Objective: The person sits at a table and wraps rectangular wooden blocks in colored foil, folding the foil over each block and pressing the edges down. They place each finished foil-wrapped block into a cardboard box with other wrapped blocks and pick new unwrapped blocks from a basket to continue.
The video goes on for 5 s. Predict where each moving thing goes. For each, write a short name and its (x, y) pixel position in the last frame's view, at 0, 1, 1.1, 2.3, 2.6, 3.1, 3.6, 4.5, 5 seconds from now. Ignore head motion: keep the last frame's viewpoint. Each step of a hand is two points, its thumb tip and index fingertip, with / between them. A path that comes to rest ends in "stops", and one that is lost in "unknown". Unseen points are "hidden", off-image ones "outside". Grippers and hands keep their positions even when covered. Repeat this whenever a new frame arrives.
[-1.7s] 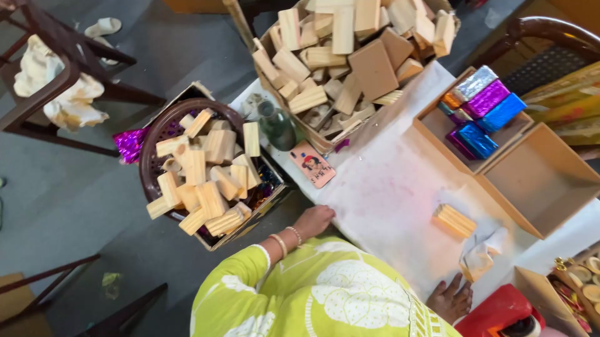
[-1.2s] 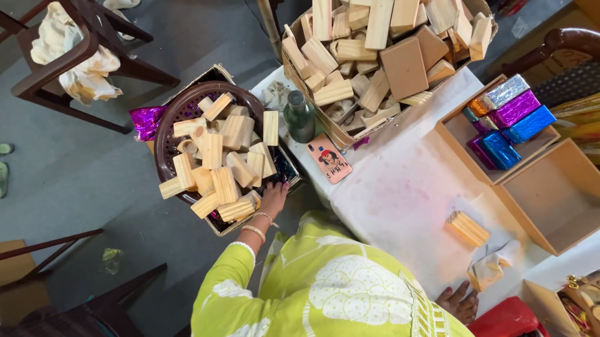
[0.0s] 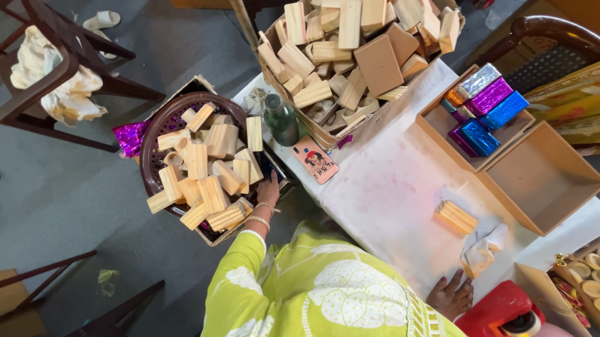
blue and silver foil sheet: (268, 167) (271, 177) (271, 179) (276, 196) (286, 198) (295, 191) (294, 191) (346, 208) (404, 243)
left hand: (274, 171)/(271, 181) (279, 197)/(270, 189) (277, 200)/(269, 193) (287, 229)/(283, 217) (273, 202)/(271, 195) (277, 191)/(273, 190) (280, 199)/(266, 186) (320, 223)/(320, 213) (376, 237)/(381, 232)
right hand: (444, 277)/(461, 270) (450, 282)/(464, 277) (451, 283)/(465, 277) (298, 208)/(296, 204) (306, 194)/(304, 195) (321, 188)/(316, 190) (317, 185)/(316, 193) (374, 202)/(369, 209) (439, 254)/(432, 249)

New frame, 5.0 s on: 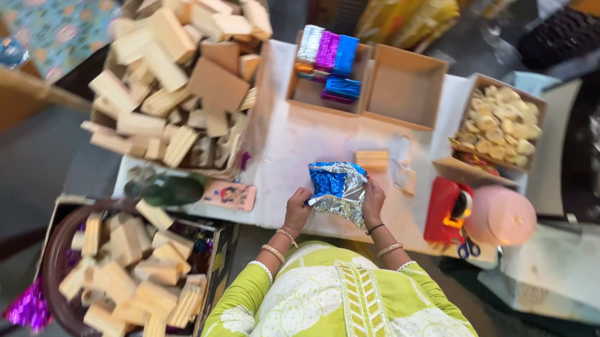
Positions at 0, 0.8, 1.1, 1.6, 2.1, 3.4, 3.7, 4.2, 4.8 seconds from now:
blue and silver foil sheet: (337, 190) (371, 197) (367, 192) (362, 197) (350, 207) stops
left hand: (312, 203)/(313, 197) (366, 205)/(365, 204) (360, 199)/(358, 199) (332, 173)/(330, 172) (309, 189)/(308, 183) (340, 220)/(341, 197) (342, 214)/(345, 185) (337, 209)/(340, 181) (341, 209)/(342, 184)
right hand: (370, 178)/(365, 177) (396, 188)/(391, 195) (390, 187)/(382, 189) (384, 213)/(392, 196) (391, 214)/(394, 203) (387, 201)/(388, 189) (364, 207)/(370, 196) (378, 228)/(392, 219) (394, 232)/(400, 224)

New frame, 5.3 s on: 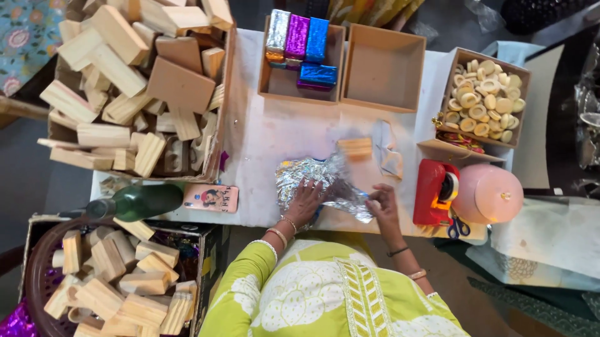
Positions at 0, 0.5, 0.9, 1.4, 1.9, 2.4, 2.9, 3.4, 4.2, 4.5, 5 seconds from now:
blue and silver foil sheet: (321, 187) (324, 194) (289, 188) (267, 180) (283, 180) (277, 174) (244, 141) (242, 124) (240, 118) stops
left hand: (315, 201)/(328, 186) (332, 218)/(339, 208) (269, 209)/(282, 201) (249, 204)/(243, 201) (265, 198)/(260, 179) (244, 169)/(232, 148) (268, 138)/(263, 122) (270, 132)/(261, 111) (267, 126)/(262, 107) (264, 178)/(262, 167) (198, 241)/(199, 242)
right hand: (366, 203)/(375, 188) (340, 171)/(330, 169) (323, 171)/(320, 162) (315, 166)/(308, 154) (318, 179)/(314, 171) (304, 145)/(305, 138) (277, 111)/(278, 102) (275, 99)/(271, 93) (277, 103)/(271, 99) (280, 114)/(274, 103) (307, 186)/(304, 183)

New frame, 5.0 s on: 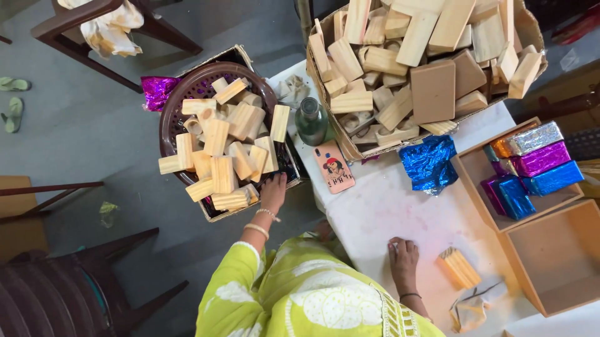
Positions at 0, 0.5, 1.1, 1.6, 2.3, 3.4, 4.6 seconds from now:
left hand: (287, 176)/(282, 176) (285, 180)/(284, 178) (291, 180)/(281, 185) (282, 181)/(279, 180) (281, 182)/(279, 182) (266, 174)/(266, 171) (270, 182)/(263, 178)

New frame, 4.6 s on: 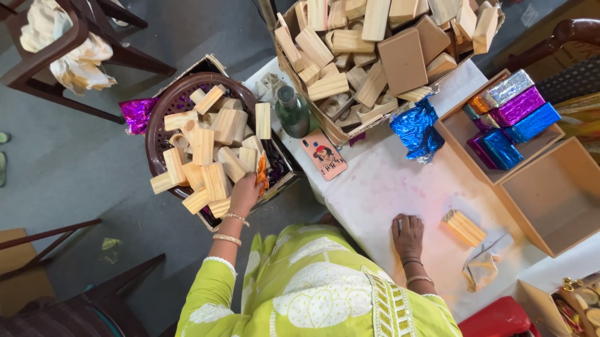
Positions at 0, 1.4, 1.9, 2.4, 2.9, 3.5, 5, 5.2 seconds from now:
orange and silver foil sheet: (262, 173) (291, 180) (320, 176) (399, 205) (414, 259) (434, 269) stops
left hand: (265, 183)/(257, 181) (277, 188)/(269, 178) (282, 173)/(273, 180) (314, 183)/(309, 175) (417, 248)/(417, 247) (434, 255)/(438, 249) (436, 256)/(441, 253) (433, 256)/(435, 254)
right hand: (395, 221)/(397, 218) (304, 201)/(298, 188) (337, 205)/(331, 191) (411, 241)/(404, 223) (448, 277)/(438, 258) (449, 282)/(452, 279) (449, 269)/(445, 266) (453, 269)/(450, 267)

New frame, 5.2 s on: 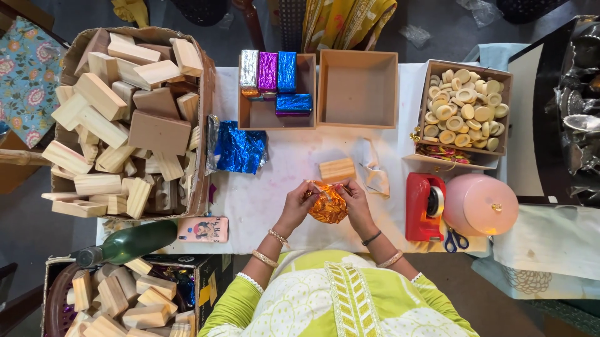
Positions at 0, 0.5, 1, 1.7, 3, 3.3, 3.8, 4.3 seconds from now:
orange and silver foil sheet: (327, 203) (322, 202) (321, 208) (328, 190) (321, 216) (324, 218) (328, 216) (324, 220)
left hand: (317, 196)/(315, 193) (316, 206)/(316, 183) (317, 203)/(318, 186) (298, 192)/(294, 187) (318, 200)/(310, 180) (310, 189)/(309, 186) (311, 193)/(309, 189) (316, 198)/(312, 182)
right hand: (337, 187)/(336, 188) (336, 191)/(337, 187) (335, 195)/(331, 189) (363, 177)/(366, 175) (325, 200)/(324, 190) (320, 206)/(321, 201) (327, 198)/(319, 195) (325, 198)/(319, 188)

